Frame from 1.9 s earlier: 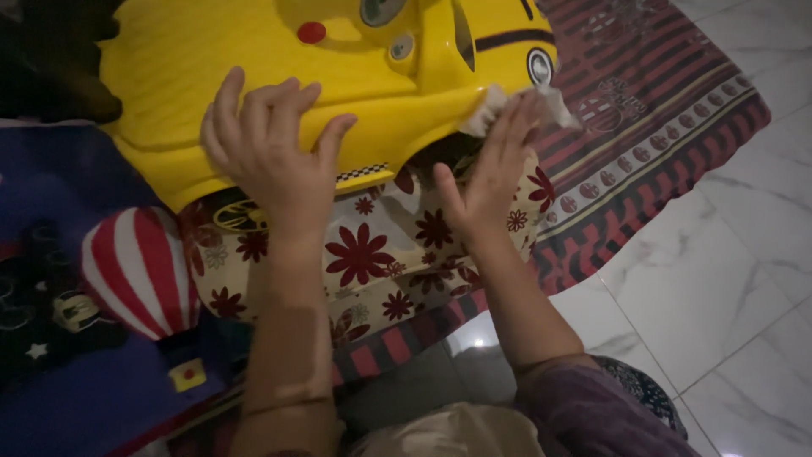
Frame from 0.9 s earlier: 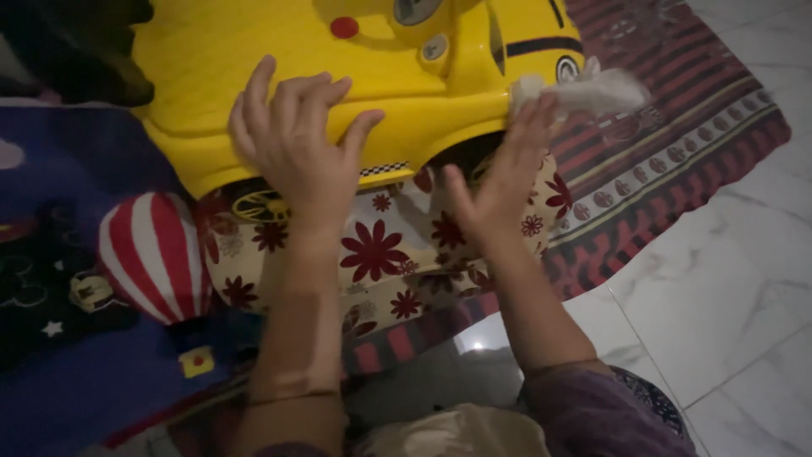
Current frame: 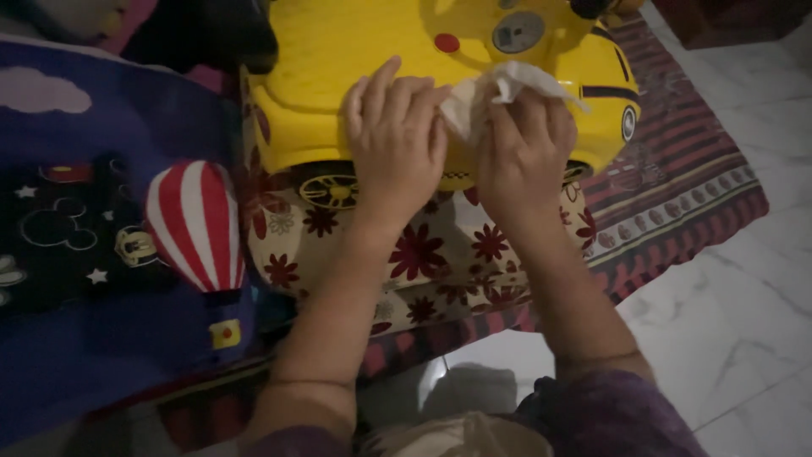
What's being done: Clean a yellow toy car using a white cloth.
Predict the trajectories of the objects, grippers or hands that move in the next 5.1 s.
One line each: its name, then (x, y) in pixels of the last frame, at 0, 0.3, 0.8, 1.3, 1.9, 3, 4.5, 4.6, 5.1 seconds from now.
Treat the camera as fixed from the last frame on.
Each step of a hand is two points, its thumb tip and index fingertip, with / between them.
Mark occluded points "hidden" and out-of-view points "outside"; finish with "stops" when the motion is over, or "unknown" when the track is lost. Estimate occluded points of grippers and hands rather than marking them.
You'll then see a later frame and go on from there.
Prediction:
yellow ride-on toy car: (444, 76) (435, 74) (445, 80) (462, 98) (456, 97) (455, 92) (458, 89) (461, 84) (464, 84)
white cloth: (500, 94) (483, 38) (507, 86) (463, 155) (408, 126) (524, 176) (499, 190) (533, 178) (498, 192)
left hand: (438, 112)/(440, 88) (432, 109)/(436, 81) (384, 92)/(370, 74) (329, 79)/(286, 28) (310, 78)/(280, 34) (306, 83)/(268, 38) (298, 79)/(282, 60) (298, 79)/(282, 59) (301, 77)/(291, 65)
right hand: (491, 121)/(493, 93) (447, 105)/(463, 48) (466, 160)/(495, 93) (405, 212)/(446, 160) (355, 211)/(401, 141) (446, 205)/(502, 168) (440, 224)/(486, 189) (462, 208)/(513, 178) (439, 227)/(483, 196)

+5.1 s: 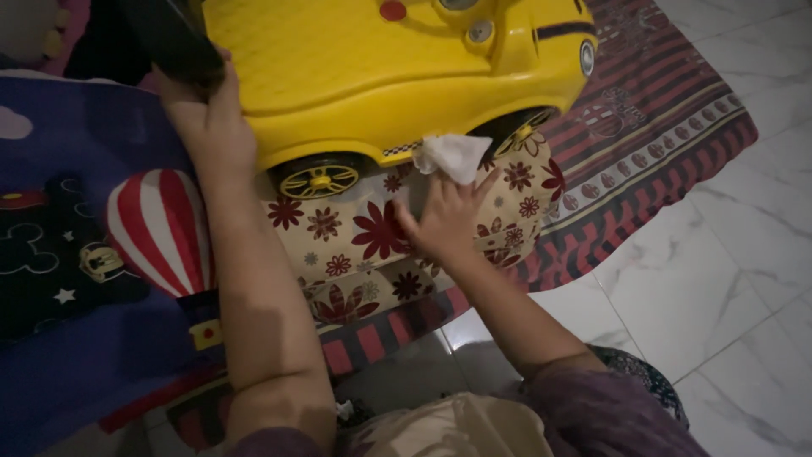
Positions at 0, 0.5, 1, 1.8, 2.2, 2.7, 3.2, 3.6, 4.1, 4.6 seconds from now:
yellow ride-on toy car: (395, 49) (389, 49) (386, 51) (392, 53) (387, 50) (376, 52) (379, 56) (372, 61) (364, 62) (364, 56)
white cloth: (453, 156) (483, 133) (477, 138) (431, 164) (397, 160) (299, 164) (264, 174) (325, 154) (256, 101) (262, 74)
left hand: (226, 65)/(211, 53) (222, 66)/(203, 48) (218, 69)/(207, 58) (227, 67)/(178, 32) (230, 69)/(188, 33) (187, 92)/(191, 49) (197, 86)/(195, 31) (200, 94)/(193, 24) (180, 87)/(180, 21) (180, 87)/(186, 14)
right hand: (400, 199)/(440, 162) (415, 170)/(474, 127) (416, 176)/(462, 135) (384, 205)/(418, 162) (351, 207)/(378, 163) (297, 210)/(286, 172) (279, 222)/(269, 193) (303, 213)/(303, 157) (251, 176)/(254, 120) (241, 168)/(253, 88)

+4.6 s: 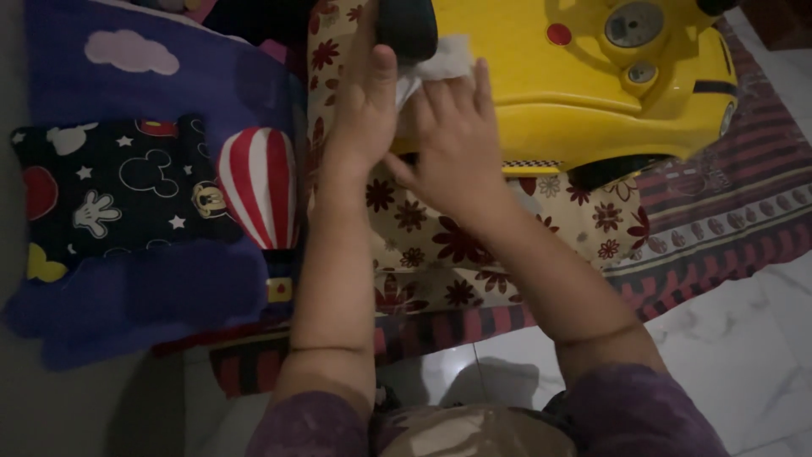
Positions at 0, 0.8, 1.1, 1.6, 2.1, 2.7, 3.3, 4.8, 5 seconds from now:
yellow ride-on toy car: (546, 70) (558, 74) (570, 79) (563, 79) (567, 83) (548, 67) stops
white cloth: (434, 66) (468, 88) (469, 49) (454, 70) (623, 88) (577, 23) outside (479, 167) (444, 171)
left hand: (374, 65)/outside (384, 73)/outside (441, 85)/outside (439, 73)/(386, 9) (450, 71)/(405, 8) (424, 57)/outside (428, 52)/(395, 6) (413, 67)/(370, 3) (404, 59)/(366, 2)
right hand: (383, 149)/(420, 77) (420, 155)/(461, 95) (404, 131)/(437, 65) (418, 145)/(437, 93) (556, 119)/(596, 91) (487, 115)/(567, 21) (429, 82)/(417, 16) (437, 205)/(464, 169) (412, 218)/(444, 192)

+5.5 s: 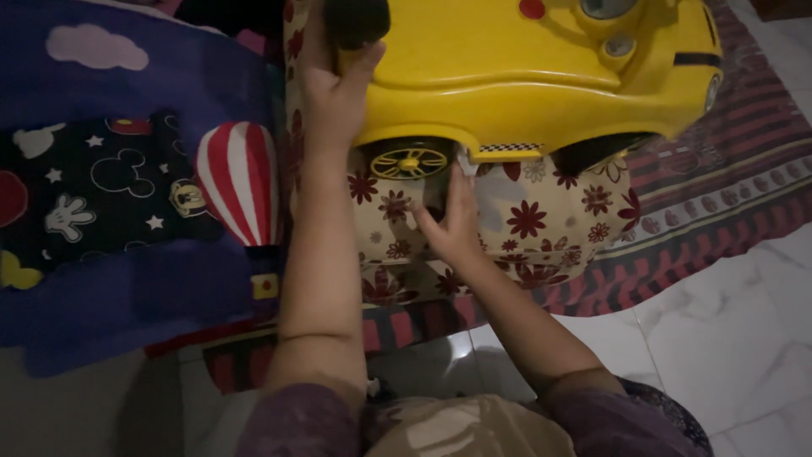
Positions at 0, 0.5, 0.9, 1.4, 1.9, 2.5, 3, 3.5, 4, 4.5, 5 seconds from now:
white cloth: (466, 163) (422, 155) (414, 176) (440, 173) (450, 166) (439, 172) (423, 176) (408, 183) (404, 181) (431, 185) (405, 191)
left hand: (381, 49)/outside (391, 49)/outside (378, 45)/outside (379, 47)/outside (370, 39)/(364, 19) (369, 39)/(364, 22) (367, 41)/(365, 27) (368, 40)/(365, 33) (377, 38)/(366, 11) (370, 47)/(350, 6) (373, 46)/(353, 8)
right hand: (416, 207)/(453, 162) (374, 202)/(405, 159) (386, 214)/(401, 174) (401, 210)/(430, 168) (405, 204)/(432, 162) (399, 203)/(422, 163) (384, 208)/(404, 164) (380, 215)/(393, 184) (375, 216)/(393, 189) (395, 221)/(426, 196) (381, 225)/(400, 189)

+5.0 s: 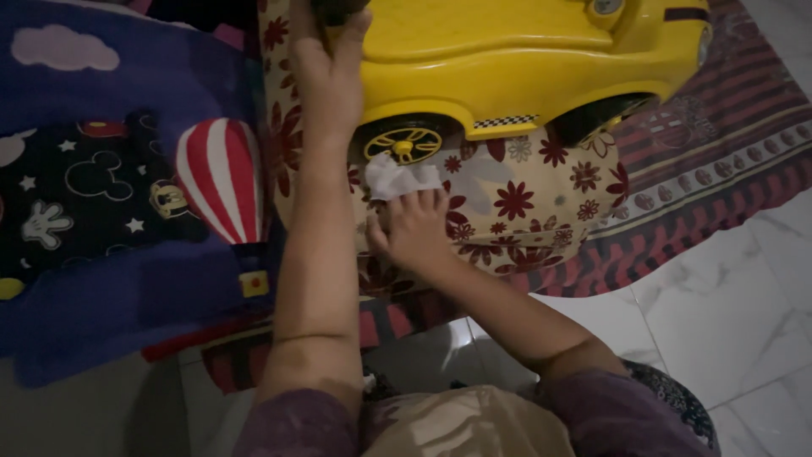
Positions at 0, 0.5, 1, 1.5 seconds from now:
yellow ride-on toy car: (505, 23) (503, 25) (479, 59) (448, 92)
white cloth: (400, 178) (447, 180) (552, 117) outside
left hand: (362, 24)/outside (346, 23)/outside (260, 75)/outside (380, 128)/(290, 46)
right hand: (376, 212)/(394, 175) (451, 194)/(448, 180) outside (727, 40)/outside

